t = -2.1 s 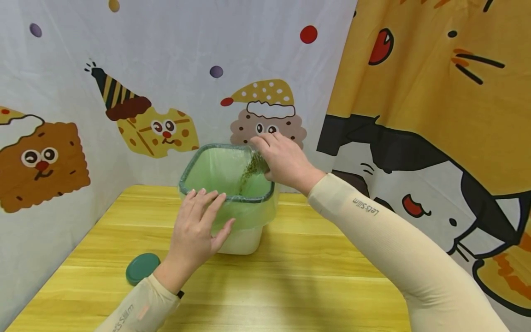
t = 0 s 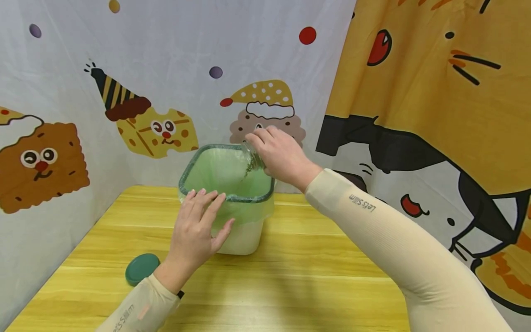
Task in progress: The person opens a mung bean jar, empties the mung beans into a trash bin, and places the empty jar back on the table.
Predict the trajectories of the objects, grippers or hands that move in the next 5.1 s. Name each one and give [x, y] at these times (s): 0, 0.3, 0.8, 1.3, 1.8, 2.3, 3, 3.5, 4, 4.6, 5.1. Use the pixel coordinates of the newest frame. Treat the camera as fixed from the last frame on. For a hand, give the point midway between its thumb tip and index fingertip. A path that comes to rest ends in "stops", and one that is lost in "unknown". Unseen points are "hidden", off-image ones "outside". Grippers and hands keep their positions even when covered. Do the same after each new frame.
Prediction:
small clear jar: [259, 153] [259, 153] [257, 153] [255, 153] [250, 155] hidden hidden hidden [314, 133] [342, 211] [315, 224]
right hand: [258, 147] [257, 145] [253, 142] [251, 141] [248, 144] [238, 153] [236, 158] [238, 154] [316, 133] [342, 210] [316, 223]

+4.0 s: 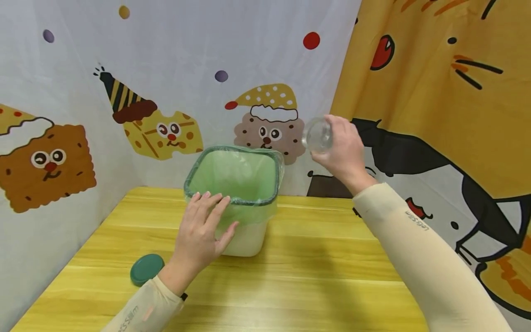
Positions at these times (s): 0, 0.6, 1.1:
small clear jar: [318, 136] [345, 214] [318, 226]
right hand: [320, 135] [345, 213] [319, 225]

